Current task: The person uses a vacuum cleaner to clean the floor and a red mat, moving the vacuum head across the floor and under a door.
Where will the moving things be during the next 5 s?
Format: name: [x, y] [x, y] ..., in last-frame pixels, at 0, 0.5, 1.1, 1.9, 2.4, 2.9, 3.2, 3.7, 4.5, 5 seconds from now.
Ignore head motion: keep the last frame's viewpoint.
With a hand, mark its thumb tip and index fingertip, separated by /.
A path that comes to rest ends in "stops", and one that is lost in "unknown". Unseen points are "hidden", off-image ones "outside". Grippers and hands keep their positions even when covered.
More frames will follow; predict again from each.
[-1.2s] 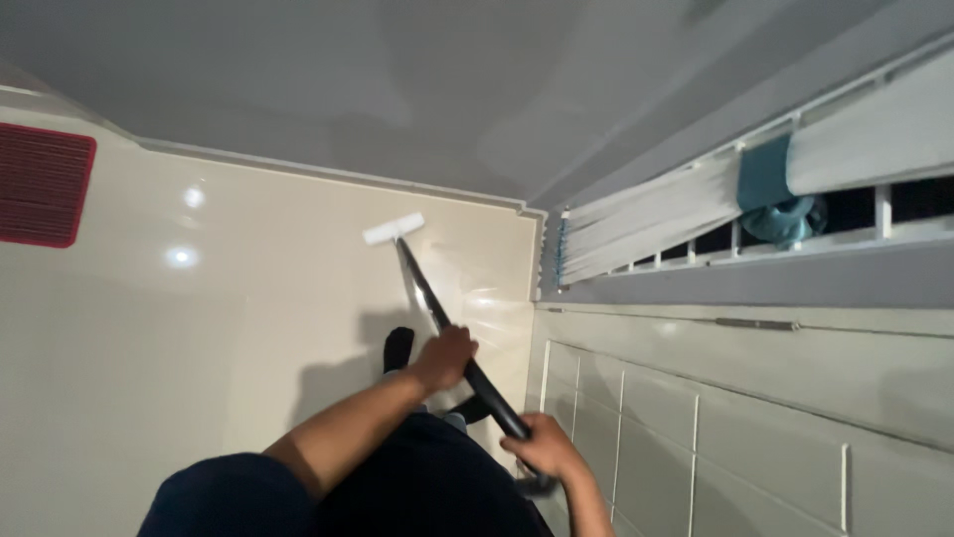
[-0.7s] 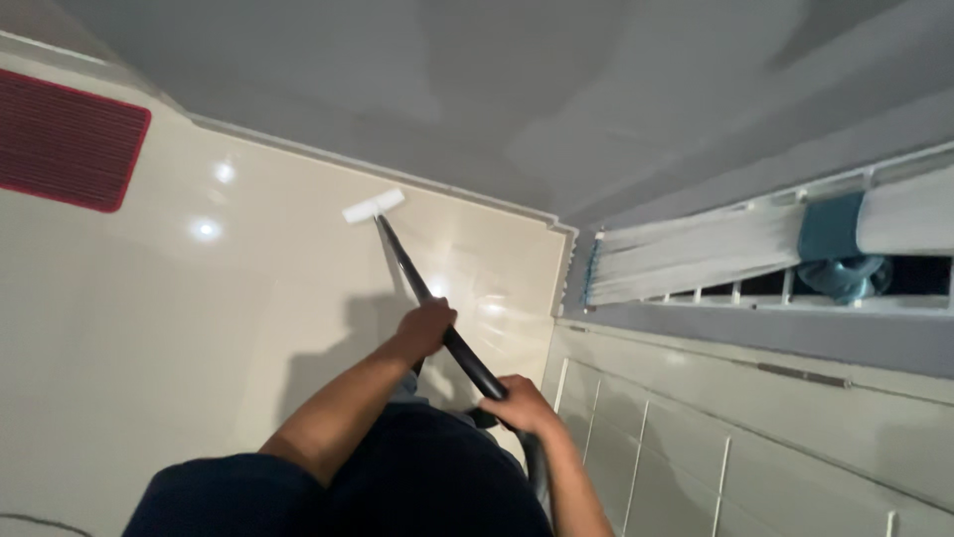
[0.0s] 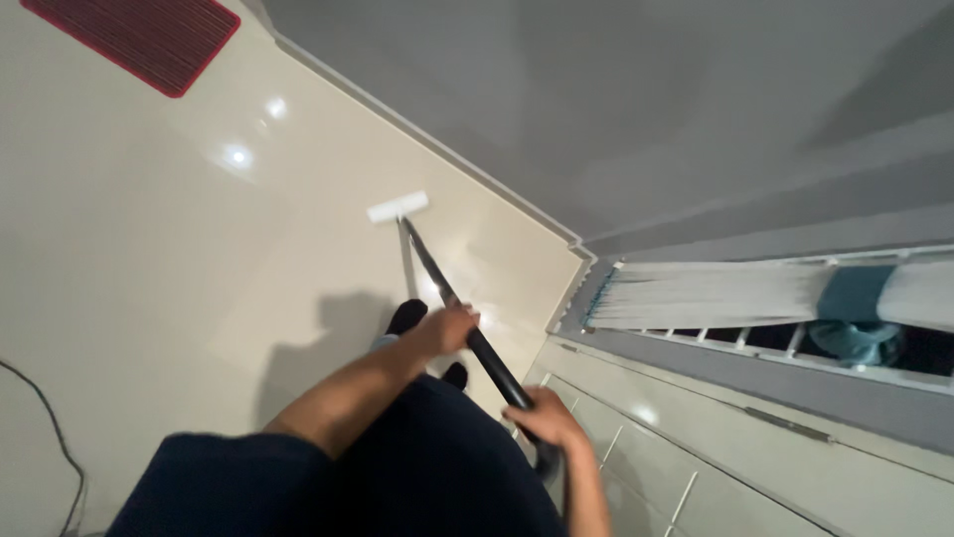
black vacuum wand with white floor head: [455, 307] [426, 327] [378, 324] [316, 302] [281, 229] [238, 213] [255, 220] [253, 198] [217, 180] [188, 183]
left hand: [474, 347]/[474, 332] [453, 372]/[457, 348] [413, 360]/[412, 357] [344, 349]/[346, 335] [311, 272]/[319, 270] [270, 256]/[279, 250] [290, 267]/[304, 256] [292, 249]/[298, 236] [251, 232]/[261, 221] [226, 246]/[230, 229]
right hand: [510, 416]/[523, 423] [474, 418]/[484, 424] [434, 423]/[445, 425] [380, 393]/[396, 393] [335, 328]/[355, 332] [286, 299]/[303, 304] [303, 303]/[316, 306] [301, 275]/[316, 276] [252, 267]/[271, 275] [226, 276]/[244, 280]

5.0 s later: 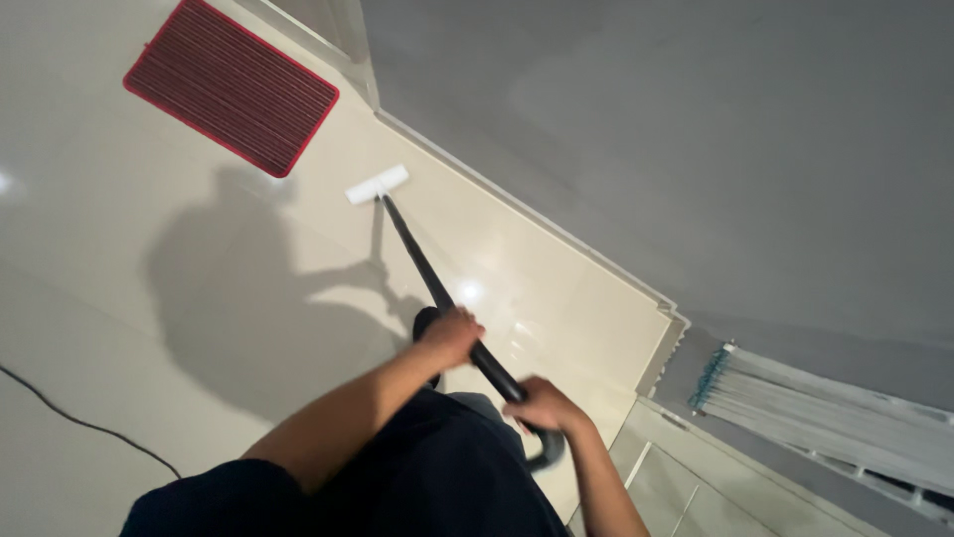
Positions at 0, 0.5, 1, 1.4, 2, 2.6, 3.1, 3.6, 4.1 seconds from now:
black vacuum wand with white floor head: [443, 298] [433, 293] [453, 354] [430, 314] [372, 254] [295, 222] [316, 240] [245, 156] [304, 207]
left hand: [475, 361]/[474, 341] [459, 345]/[458, 331] [485, 412]/[481, 400] [460, 369]/[459, 355] [396, 314]/[396, 305] [326, 273]/[333, 267] [355, 312]/[362, 298] [307, 226]/[307, 215] [361, 290]/[369, 270]
right hand: [505, 410]/[515, 410] [482, 401]/[493, 407] [515, 474]/[527, 476] [481, 418]/[498, 420] [408, 358]/[424, 368] [340, 317]/[361, 326] [383, 359]/[399, 359] [326, 262]/[346, 261] [398, 314]/[415, 316]

